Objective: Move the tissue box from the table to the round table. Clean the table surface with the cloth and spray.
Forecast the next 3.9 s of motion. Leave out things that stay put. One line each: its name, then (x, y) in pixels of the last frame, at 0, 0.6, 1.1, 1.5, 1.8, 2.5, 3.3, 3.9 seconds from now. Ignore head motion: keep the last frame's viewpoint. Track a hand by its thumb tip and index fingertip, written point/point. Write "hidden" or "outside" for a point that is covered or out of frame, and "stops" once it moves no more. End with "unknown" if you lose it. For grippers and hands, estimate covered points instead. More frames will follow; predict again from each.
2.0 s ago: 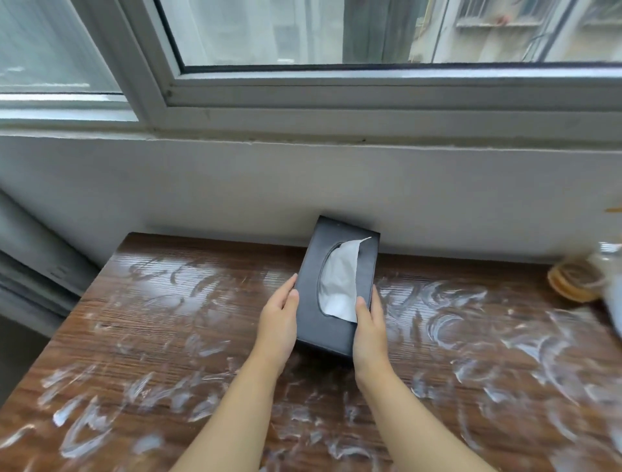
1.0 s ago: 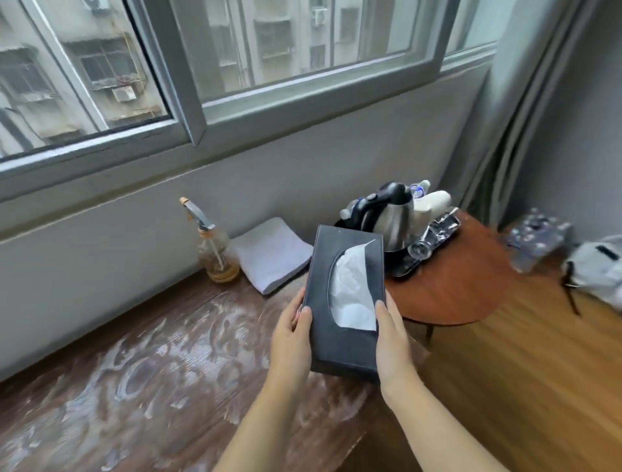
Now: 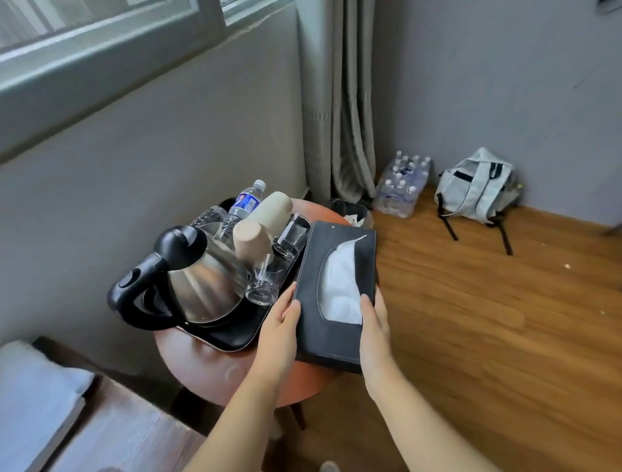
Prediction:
folded white cloth: (34, 404) (34, 404) (34, 404) (34, 404) (34, 404) (40, 405) (60, 395) (43, 400)
left hand: (297, 299)/(298, 280) (298, 291)/(300, 276) (290, 313)/(294, 302) (227, 432)/(245, 426) outside outside outside outside
right hand: (364, 296)/(374, 279) (352, 292)/(367, 279) (367, 306)/(363, 296) (330, 392)/(323, 402) (226, 435)/(208, 451) outside outside outside

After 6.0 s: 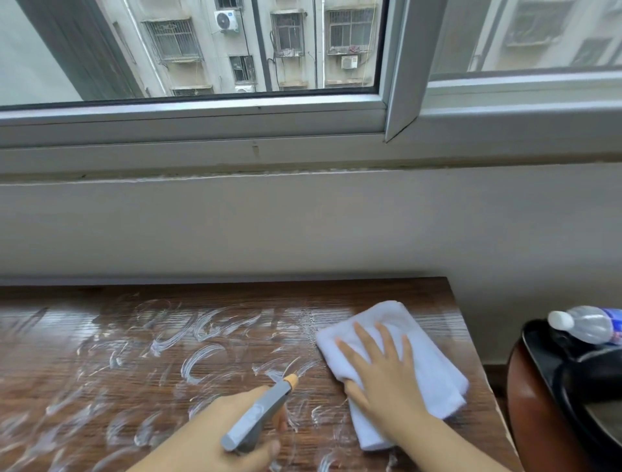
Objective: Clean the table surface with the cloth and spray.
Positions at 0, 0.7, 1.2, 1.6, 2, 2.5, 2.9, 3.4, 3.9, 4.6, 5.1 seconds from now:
folded white cloth: hidden hidden hidden hidden hidden hidden (453, 387) outside (442, 425) (412, 466) outside

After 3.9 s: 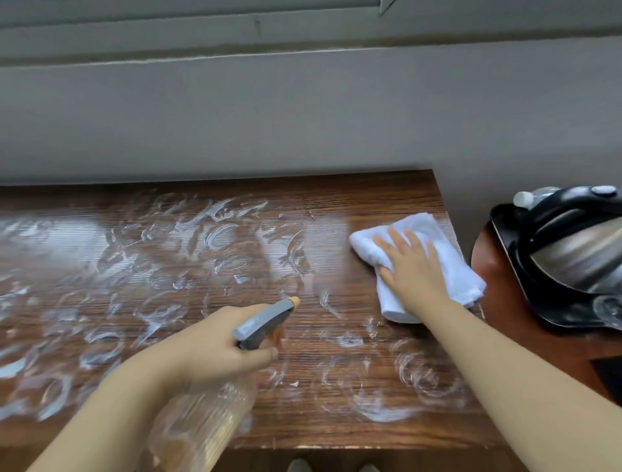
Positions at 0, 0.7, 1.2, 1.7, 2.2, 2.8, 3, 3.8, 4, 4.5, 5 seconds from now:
clear spray bottle with gray trigger head: (222, 389) (203, 395) (214, 404) (213, 419) (218, 426) (202, 450) (207, 456) (168, 454) outside outside outside
folded white cloth: (416, 266) (391, 290) (442, 324) (405, 283) (462, 348) (435, 280) (446, 294) (378, 322) (439, 311) (429, 399) (412, 306)
left hand: (281, 344)/(285, 322) (274, 349)/(278, 339) (285, 354)/(293, 348) (290, 370)/(280, 374) (293, 382)/(281, 377) (278, 405)/(262, 395) (284, 419)/(279, 412) (250, 408)/(237, 398) (253, 419)/(247, 413) (266, 461)/(271, 438) (259, 416)/(268, 400)
right hand: (380, 264)/(377, 240) (353, 293)/(349, 268) (406, 326)/(398, 295) (368, 283)/(364, 256) (422, 344)/(416, 310) (401, 274)/(400, 245) (412, 290)/(409, 258) (341, 335)/(339, 294) (399, 302)/(401, 272) (381, 398)/(380, 357) (373, 299)/(376, 271)

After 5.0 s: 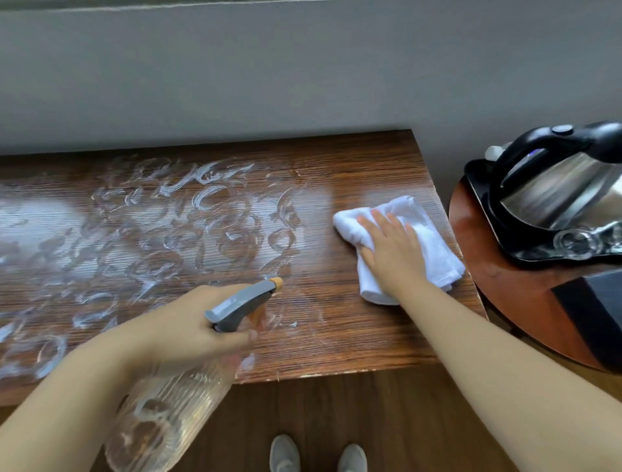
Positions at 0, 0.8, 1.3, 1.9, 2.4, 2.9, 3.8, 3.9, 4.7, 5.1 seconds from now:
clear spray bottle with gray trigger head: (189, 380) (195, 387) (197, 408) (125, 462) (32, 416) (52, 400) (31, 417) (32, 416) (23, 436) (16, 435)
folded white cloth: (398, 248) (369, 300) (448, 284) (350, 337) (362, 267) (300, 320) (322, 320) (304, 317) (353, 306) (284, 300)
left hand: (268, 330)/(275, 315) (275, 334)/(276, 340) (274, 363)/(269, 357) (204, 397)/(221, 381) (135, 366)/(138, 351) (140, 354)/(146, 338) (125, 365)/(122, 358) (127, 362)/(129, 355) (112, 384)/(110, 375) (112, 382)/(113, 372)
right hand: (362, 243)/(363, 221) (331, 307)/(328, 277) (411, 277)/(412, 251) (312, 347)/(306, 312) (325, 255)/(334, 240) (261, 325)/(264, 290) (279, 322)/(283, 288) (265, 323)/(267, 290) (312, 301)/(320, 276) (246, 310)/(248, 278)

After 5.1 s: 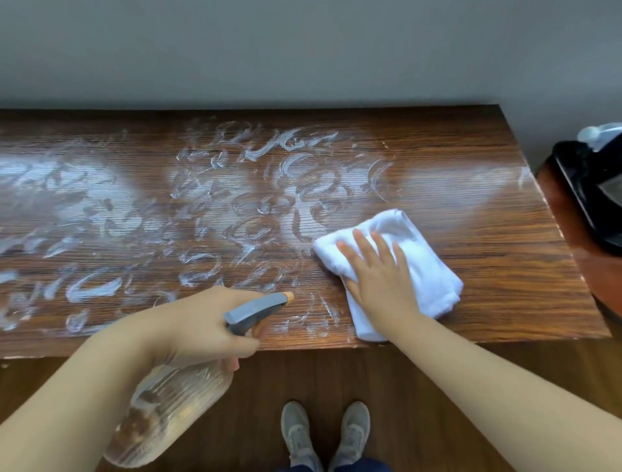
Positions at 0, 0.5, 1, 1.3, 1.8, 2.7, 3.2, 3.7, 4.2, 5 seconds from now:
clear spray bottle with gray trigger head: (189, 380) (192, 363) (188, 323) (204, 293) (247, 261) (223, 221) (224, 211) (218, 205) (237, 212) (238, 202)
folded white cloth: (388, 272) (446, 263) (386, 240) (399, 193) (449, 226) (412, 165) (396, 213) (395, 151) (406, 227) (414, 184)
left hand: (264, 337)/(257, 328) (262, 321)/(256, 317) (262, 289)/(272, 276) (265, 256)/(260, 247) (298, 228)/(287, 226) (280, 196)/(283, 191) (279, 188)/(284, 184) (273, 185)/(291, 161) (291, 186)/(303, 172) (285, 166)/(278, 170)
right hand: (349, 279)/(346, 248) (405, 257)/(407, 231) (348, 246)/(346, 218) (363, 186)/(366, 164) (409, 221)/(410, 203) (377, 161)/(381, 137) (360, 217)/(357, 196) (363, 144)/(367, 125) (369, 230)/(368, 203) (378, 184)/(379, 170)

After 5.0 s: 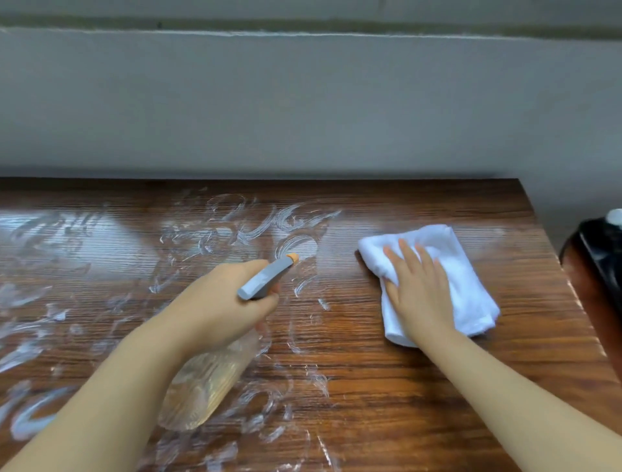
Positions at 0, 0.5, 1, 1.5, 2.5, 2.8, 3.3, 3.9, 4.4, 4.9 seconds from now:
clear spray bottle with gray trigger head: (220, 346) (207, 320) (186, 318) (169, 316) (151, 324) (132, 320) (128, 327) (109, 334) (117, 351) (117, 362)
folded white cloth: (429, 282) (385, 274) (371, 214) (352, 274) (357, 277) (320, 213) (326, 273) (316, 209) (366, 259) (295, 242)
left hand: (279, 292)/(271, 296) (257, 270)/(246, 276) (245, 263)/(240, 268) (228, 265)/(227, 268) (213, 270)/(215, 273) (191, 268)/(192, 270) (191, 271)/(191, 275) (176, 280)/(176, 282) (185, 292)/(175, 298) (183, 298)/(186, 299)
right hand: (388, 281)/(388, 258) (346, 278)/(344, 255) (334, 208)/(337, 188) (313, 281)/(312, 260) (318, 283)/(316, 260) (286, 213)/(284, 191) (293, 289)/(286, 263) (281, 206)/(283, 185) (327, 257)/(332, 239) (259, 247)/(257, 223)

